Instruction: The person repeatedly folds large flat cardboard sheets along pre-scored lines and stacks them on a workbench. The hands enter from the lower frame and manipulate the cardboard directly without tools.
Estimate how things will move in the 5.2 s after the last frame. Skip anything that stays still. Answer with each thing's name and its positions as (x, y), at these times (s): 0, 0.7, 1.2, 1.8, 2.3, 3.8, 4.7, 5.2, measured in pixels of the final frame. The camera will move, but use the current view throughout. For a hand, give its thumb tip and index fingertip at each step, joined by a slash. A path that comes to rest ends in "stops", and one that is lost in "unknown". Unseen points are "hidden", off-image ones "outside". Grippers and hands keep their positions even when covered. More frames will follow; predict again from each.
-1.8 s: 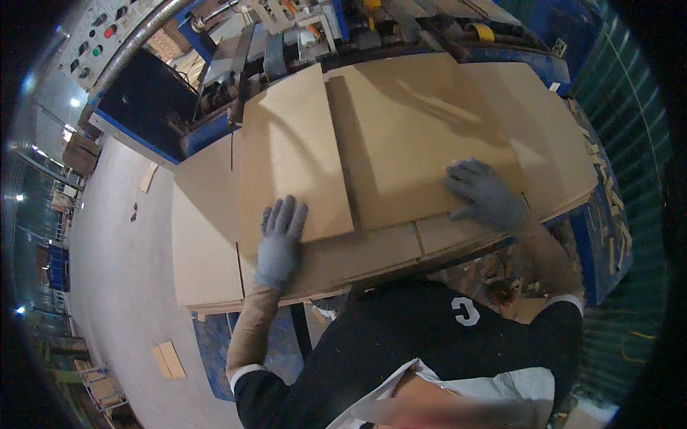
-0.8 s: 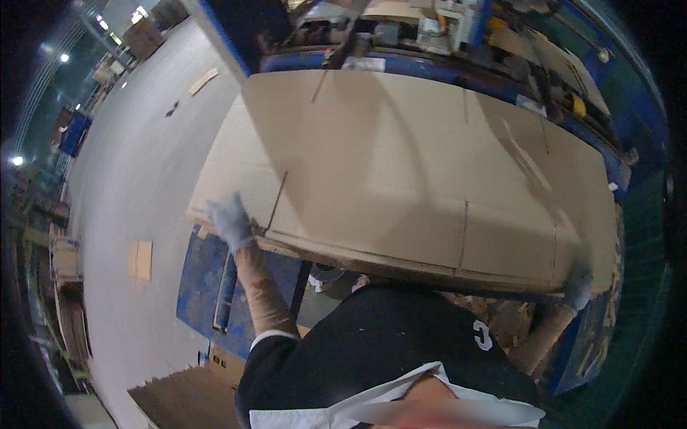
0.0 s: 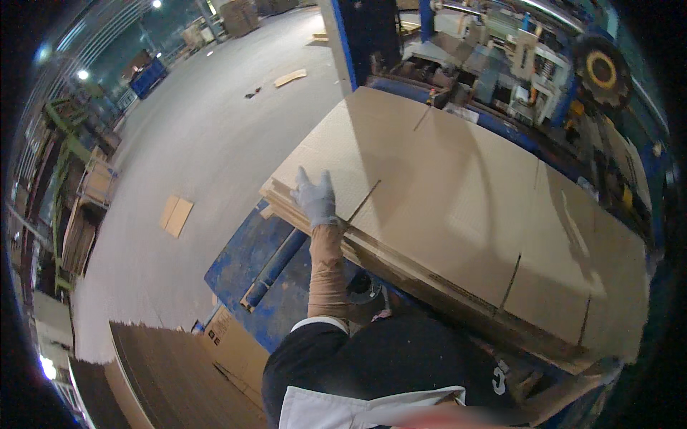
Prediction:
brown slotted cardboard sheet: (472, 209) (503, 235) (519, 184) (571, 133) hidden hidden hidden hidden
brown slotted cardboard sheet: hidden (378, 158) (378, 158) (530, 241) (530, 244) (531, 172) hidden hidden
brown slotted cardboard sheet: hidden hidden hidden hidden hidden (486, 243) (527, 241) (540, 248)
left hand: (327, 173)/(299, 170) (402, 252)/(435, 235) (435, 197)/(456, 176) (342, 161)/(314, 144) (285, 148)/(291, 136) (433, 166)/(451, 142) (270, 156)/(260, 158) (296, 165)/(295, 149)
right hand: (607, 320)/(612, 315) (508, 334)/(513, 313) (537, 276)/(554, 248) (594, 323)/(604, 331) (611, 334)/(617, 350) (550, 260)/(564, 236) (589, 328)/(601, 337) (627, 345)/(635, 340)

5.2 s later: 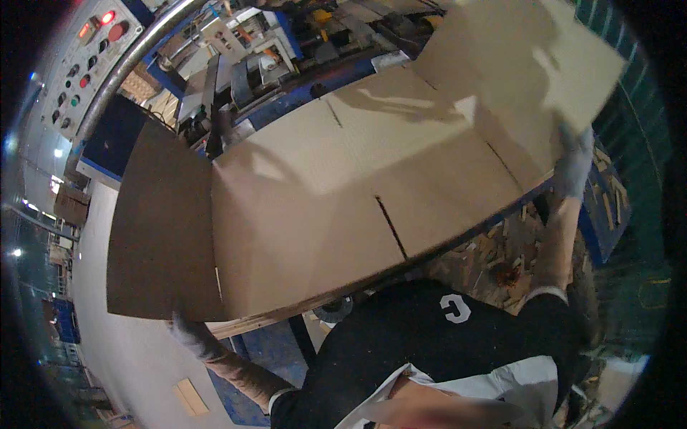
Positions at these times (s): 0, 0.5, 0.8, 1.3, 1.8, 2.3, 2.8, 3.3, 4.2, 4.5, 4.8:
brown slotted cardboard sheet: (360, 182) (351, 182) (330, 140) (290, 89) (290, 89) hidden hidden hidden hidden hidden hidden
brown slotted cardboard sheet: hidden (199, 252) (199, 252) (199, 252) (279, 219) (281, 214) (337, 182) (316, 135) (344, 81) stops
brown slotted cardboard sheet: hidden hidden hidden hidden hidden hidden (197, 256) (197, 256) (384, 167) (379, 164) (371, 156)
left hand: (180, 307)/(169, 295) (294, 281)/(302, 255) (278, 235)/(276, 203) (261, 177)/(234, 163) (218, 291)/(203, 311) (186, 304)/(184, 295) (291, 279)/(295, 253) (273, 223)/(267, 195) (195, 271)/(178, 286) (182, 288)/(177, 304) (176, 303)/(172, 321)
right hand: (565, 121)/(568, 108) (461, 234)/(446, 218) (431, 181)/(421, 148) (431, 132)/(431, 108) (540, 145)/(552, 136) (565, 117)/(567, 99) (458, 234)/(442, 218) (429, 180)/(415, 146) (510, 143)/(529, 136) (519, 147)/(543, 144) (553, 94)/(562, 91)

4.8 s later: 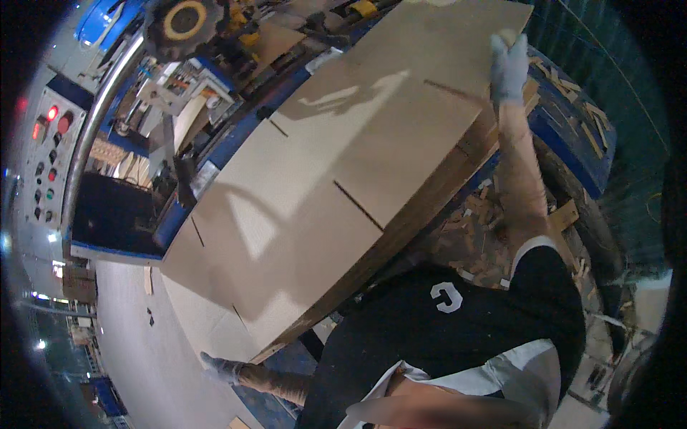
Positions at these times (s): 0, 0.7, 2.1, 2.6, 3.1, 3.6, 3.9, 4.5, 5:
brown slotted cardboard sheet: (327, 163) (324, 199) (301, 165) (288, 165) (262, 143) (210, 120) (210, 120) hidden hidden
brown slotted cardboard sheet: hidden hidden (343, 260) (343, 260) (343, 260) (343, 260) (286, 215) (251, 244) (251, 264)
left hand: (198, 350)/(200, 367) (220, 354)/(211, 348) (214, 236)/(207, 240) (246, 253)/(223, 248) (251, 241)/(226, 220) (238, 238)/(206, 235) (231, 342)/(230, 363) (185, 376)/(178, 369) (221, 343)/(216, 335)
right hand: (494, 39)/(504, 33) (497, 135)/(496, 116) (373, 69)/(374, 68) (376, 117)/(374, 85) (389, 125)/(381, 92) (367, 97)/(362, 74) (502, 98)/(506, 86) (500, 67)/(500, 63) (541, 73)/(540, 62)

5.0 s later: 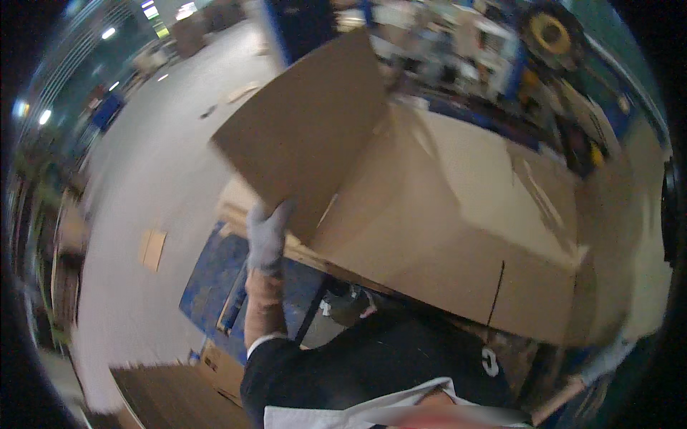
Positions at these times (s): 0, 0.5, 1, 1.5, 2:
brown slotted cardboard sheet: (456, 214) (490, 214) (478, 148) (477, 86) (477, 86)
brown slotted cardboard sheet: hidden (310, 158) (310, 158) (310, 158) (422, 199)
left hand: (286, 205)/(288, 195) (377, 251)/(403, 236) (393, 171)/(413, 150) (331, 162)/(297, 152) (269, 175)/(240, 174)
right hand: (625, 325)/(629, 320) (506, 318)/(508, 300) (528, 235)/(543, 209) (579, 270)/(589, 261) (603, 296)/(613, 290)

